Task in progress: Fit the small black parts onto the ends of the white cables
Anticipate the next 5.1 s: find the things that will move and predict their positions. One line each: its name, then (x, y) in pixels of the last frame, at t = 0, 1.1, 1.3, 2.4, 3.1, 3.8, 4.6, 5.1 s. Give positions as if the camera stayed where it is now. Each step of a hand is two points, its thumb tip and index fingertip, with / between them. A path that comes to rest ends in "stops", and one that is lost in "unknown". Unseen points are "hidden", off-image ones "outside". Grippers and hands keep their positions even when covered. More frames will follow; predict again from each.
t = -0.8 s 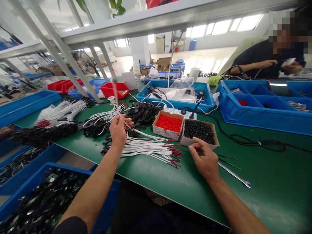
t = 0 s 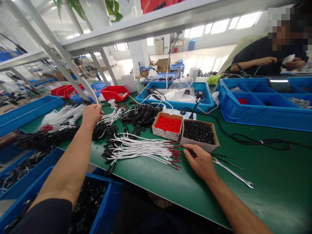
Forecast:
white cable with red and black leads: hidden hidden hidden (140, 139) (144, 154) (147, 153) (154, 155) (150, 148)
flat black plastic plate: hidden (148, 134) (180, 146) (187, 144) (186, 146) (186, 148) (173, 158) (156, 153)
left hand: (102, 107)/(103, 109) (151, 139)/(149, 138) (183, 161)/(179, 155) (141, 141)/(141, 141) (154, 150)/(156, 150) (157, 157)/(160, 157) (173, 157)/(175, 150) (161, 148)/(158, 149)
right hand: (186, 151)/(184, 146) (180, 154)/(179, 150) (181, 154)/(177, 149) (191, 146)/(187, 143) (189, 148)/(187, 143) (188, 148)/(186, 144) (178, 157)/(175, 152) (192, 146)/(191, 146)

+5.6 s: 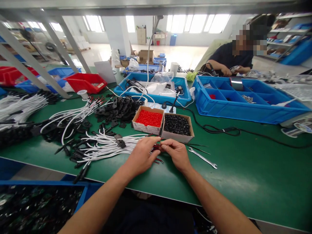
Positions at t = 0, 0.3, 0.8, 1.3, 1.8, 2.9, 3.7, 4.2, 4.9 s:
small black cap: hidden hidden hidden hidden (172, 126) (161, 140) (158, 146) (157, 147) (158, 149)
left hand: (156, 149)/(159, 138) (158, 148)/(160, 147) (156, 148)/(157, 151) (155, 145)/(156, 148) (152, 144)/(153, 147) (151, 144)/(152, 144) (155, 146)/(155, 148) (154, 148)/(157, 145) (155, 150)/(158, 148)
right hand: (164, 146)/(162, 145) (161, 147)/(160, 145) (160, 150)/(158, 148) (160, 147)/(159, 148) (172, 128)/(172, 125) (163, 142)/(164, 139) (160, 147)/(160, 144) (159, 150)/(158, 147) (159, 151)/(158, 150)

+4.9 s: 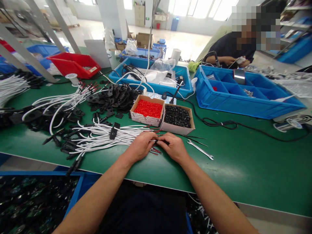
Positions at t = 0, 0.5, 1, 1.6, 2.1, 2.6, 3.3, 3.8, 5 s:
white cable with red and black leads: (118, 134) (115, 134) (115, 134) (114, 134) (116, 133) (118, 133) (119, 134) (118, 134) (128, 130)
small red cap: hidden hidden hidden (152, 102) (169, 133) (168, 137) (161, 142) (160, 140) hidden
left hand: (154, 142)/(157, 140) (156, 142)/(159, 142) (155, 142)/(158, 140) (155, 141)/(156, 141) (154, 138)/(155, 139) (156, 139)/(156, 143) (156, 143)/(158, 144) (156, 142)/(155, 144) (129, 133)/(131, 131)
right hand: (158, 142)/(157, 141) (160, 128)/(159, 124) (155, 113)/(156, 114) (156, 105)/(152, 104) (170, 136)/(170, 132) (168, 139)/(170, 137) (163, 144)/(161, 142) (162, 143)/(161, 142) (173, 134)/(173, 132)

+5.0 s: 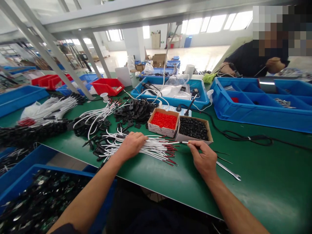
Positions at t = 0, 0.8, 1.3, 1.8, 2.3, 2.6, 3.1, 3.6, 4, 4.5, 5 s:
white cable with red and black leads: hidden hidden hidden hidden hidden (140, 150) (143, 148) (144, 149) (150, 152) (162, 143) (173, 144)
flat black plastic plate: hidden (129, 123) (124, 124) (177, 151) (184, 145) (185, 144) (184, 144) (178, 147) (172, 149) (160, 146) (161, 147)
left hand: (146, 142)/(148, 140) (132, 124)/(129, 121) (129, 119)/(127, 121) (167, 153)/(168, 148) (155, 158)/(152, 159) (153, 154)/(152, 156) (160, 147)/(164, 145) (165, 147)/(166, 145) (170, 150)/(173, 141) (159, 147)/(161, 143) (156, 148)/(160, 140)
right hand: (188, 145)/(188, 144) (181, 148)/(179, 142) (179, 151)/(177, 145) (182, 152)/(182, 152) (188, 147)/(187, 145) (190, 146)/(187, 142) (188, 146)/(185, 141) (180, 151)/(179, 143) (175, 154)/(174, 148) (197, 143)/(192, 140) (217, 140)/(212, 137)

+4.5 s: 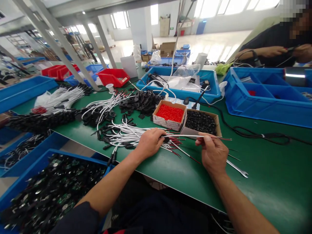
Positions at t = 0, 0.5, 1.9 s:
white cable with red and black leads: (167, 135) (178, 137) (177, 140)
flat black plastic plate: (165, 138) (166, 139) (170, 144)
left hand: (164, 139)/(166, 135) (160, 140)/(164, 132) (174, 148)/(174, 143)
right hand: (205, 136)/(199, 133) (228, 134)/(221, 131) (230, 137)/(227, 136)

